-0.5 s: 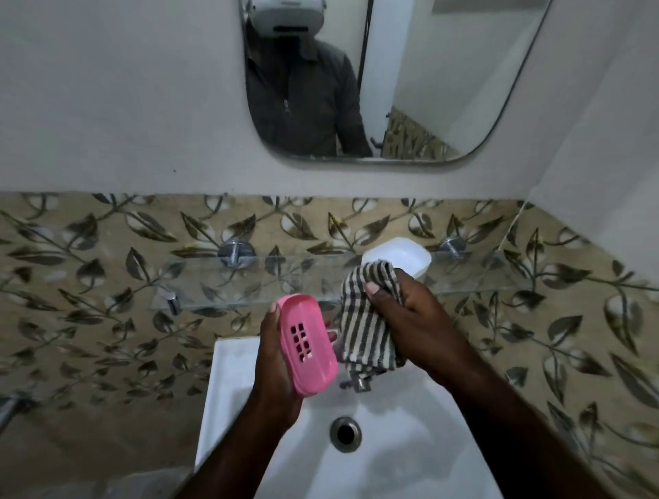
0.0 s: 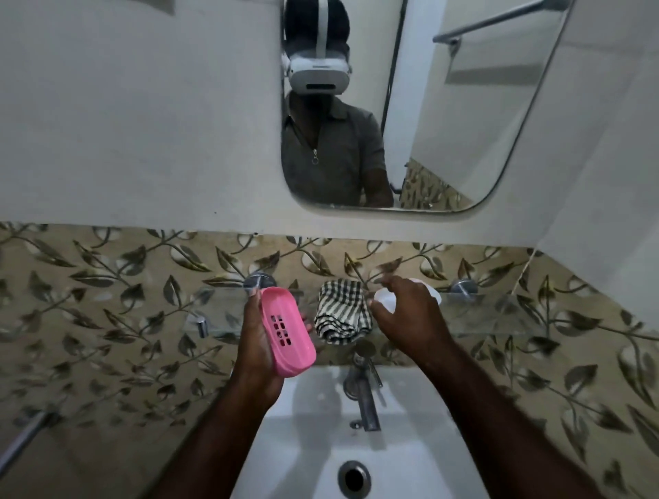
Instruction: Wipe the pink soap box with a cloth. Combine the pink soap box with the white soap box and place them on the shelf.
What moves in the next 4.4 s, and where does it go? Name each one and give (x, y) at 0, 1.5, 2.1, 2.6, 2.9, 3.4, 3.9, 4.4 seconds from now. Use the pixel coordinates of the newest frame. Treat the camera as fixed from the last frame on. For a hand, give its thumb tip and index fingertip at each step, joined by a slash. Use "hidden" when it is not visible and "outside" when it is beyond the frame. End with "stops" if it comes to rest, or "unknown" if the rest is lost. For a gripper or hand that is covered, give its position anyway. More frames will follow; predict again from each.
pink slotted soap box base: (286, 330) (299, 320) (275, 290) (264, 285) (272, 291) (296, 324) (300, 327) hidden
white soap box lid with pink design: (407, 296) (335, 312) (342, 296) (298, 402) (324, 312) (311, 317) (312, 328) (280, 292)
left hand: (258, 292)/(295, 304) (282, 263)/(324, 279) (224, 241)/(285, 257) (219, 232)/(276, 246) (231, 244)/(284, 258) (291, 261)/(320, 276) (299, 277)/(328, 290) (261, 276)/(263, 271)
right hand: (370, 296)/(382, 283) (319, 288)/(327, 247) (312, 269)/(322, 226) (258, 415)/(253, 319) (300, 295)/(326, 243) (294, 289)/(318, 244) (299, 293)/(323, 253) (253, 320)/(272, 271)

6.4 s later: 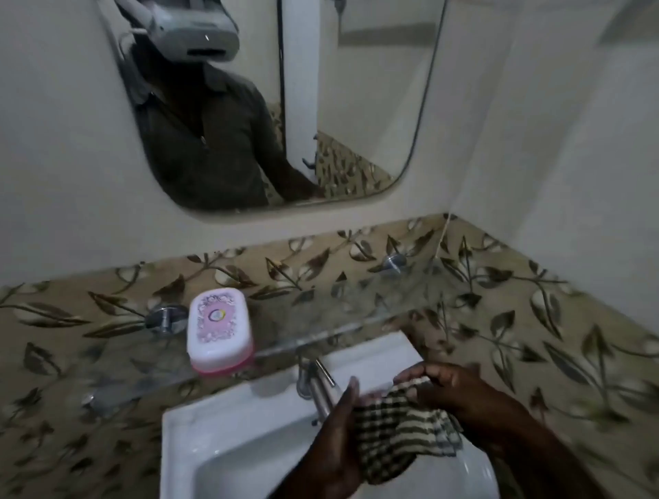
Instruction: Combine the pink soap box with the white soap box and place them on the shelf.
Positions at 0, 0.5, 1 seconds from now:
striped checkered cloth: (404, 428) (422, 370) (401, 327)
left hand: (375, 384)/(401, 404) (389, 389)/(401, 360) (393, 354)/(369, 334)
right hand: (403, 390)/(398, 385) (416, 385)/(414, 367) (388, 353)/(399, 341)

